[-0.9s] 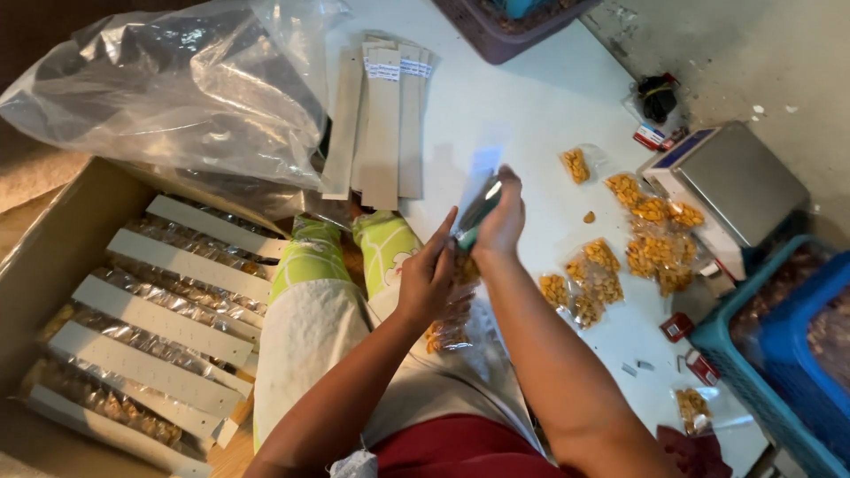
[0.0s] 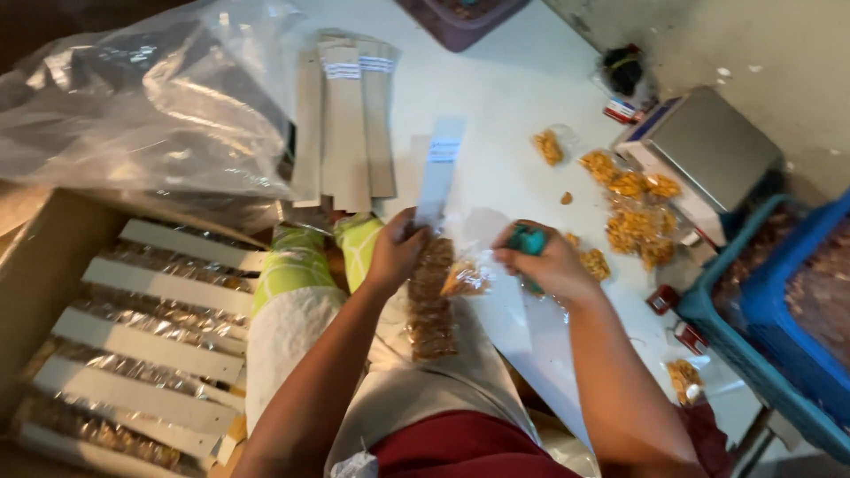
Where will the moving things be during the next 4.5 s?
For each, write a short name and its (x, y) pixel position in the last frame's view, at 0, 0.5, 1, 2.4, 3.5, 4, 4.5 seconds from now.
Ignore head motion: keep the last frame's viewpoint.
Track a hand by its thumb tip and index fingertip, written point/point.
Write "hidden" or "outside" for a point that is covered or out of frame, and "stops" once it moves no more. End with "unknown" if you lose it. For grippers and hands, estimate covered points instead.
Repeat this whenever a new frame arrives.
teal stapler: (527, 247) (479, 210) (482, 193) (553, 241) (485, 202) (594, 250) (495, 194)
cardboard strip with snack packets attached: (433, 246) (432, 238) (439, 242) (425, 246) (446, 256) (432, 248) (438, 243)
small clear snack packet: (466, 278) (434, 250) (444, 260) (430, 249) hidden hidden hidden
small clear snack packet: hidden hidden (541, 272) (498, 248) (457, 253) (443, 244) hidden
small clear snack packet: (584, 270) (584, 270) (584, 270) (584, 270) (584, 270) (572, 288) (440, 235)
left hand: (428, 233)/(426, 215) (420, 223)/(421, 209) (429, 235)/(432, 199) (419, 217)/(415, 201) (447, 235)/(445, 209) (427, 215)/(412, 217) (420, 196)/(436, 203)
right hand: (498, 257)/(499, 247) (442, 215)/(453, 212) (523, 147)/(484, 160) (521, 239)/(527, 234) (512, 149)/(502, 170) (571, 261)/(579, 262) (463, 196)/(470, 191)

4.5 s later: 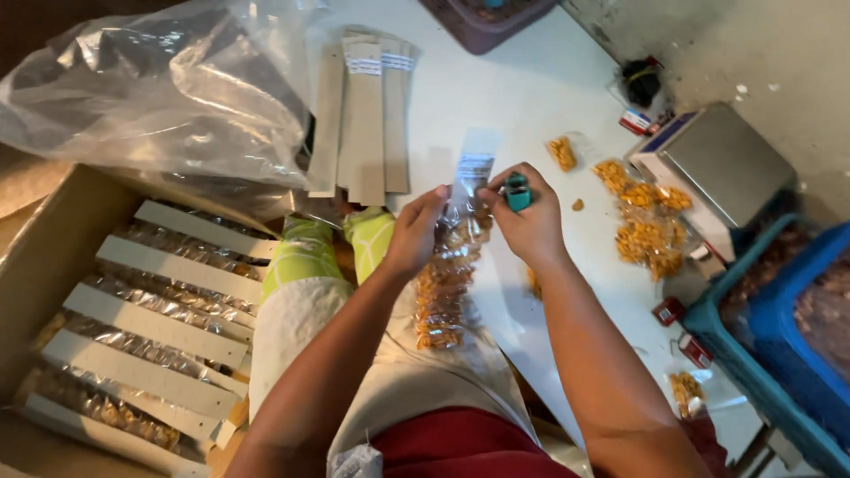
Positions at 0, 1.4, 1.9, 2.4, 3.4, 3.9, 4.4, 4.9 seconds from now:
teal stapler: (517, 194) (599, 226) (611, 244) (620, 296) (575, 262) (529, 263) (509, 236) (514, 239)
cardboard strip with snack packets attached: (457, 239) (264, 253) hidden hidden hidden hidden hidden hidden
labelled cardboard strip: (363, 125) (363, 125) (363, 125) (363, 125) (365, 156) (459, 138) (465, 149) (463, 126)
small clear snack packet: (556, 259) (556, 259) (556, 259) (556, 259) (539, 277) (480, 289) (467, 274) (461, 266)
left hand: (442, 191)/(456, 199) (235, 227)/(226, 239) (267, 268)/(274, 265) (362, 174)/(333, 173) (357, 205)/(361, 201) (434, 241)/(432, 237) (466, 245)/(461, 234) (451, 232)/(454, 220)
right hand: (484, 194)/(492, 189) (622, 204)/(600, 196) (637, 222)/(619, 216) (635, 280)/(629, 278) (558, 270)/(580, 267) (504, 283)/(504, 268) (470, 250)/(487, 240) (474, 241)/(488, 244)

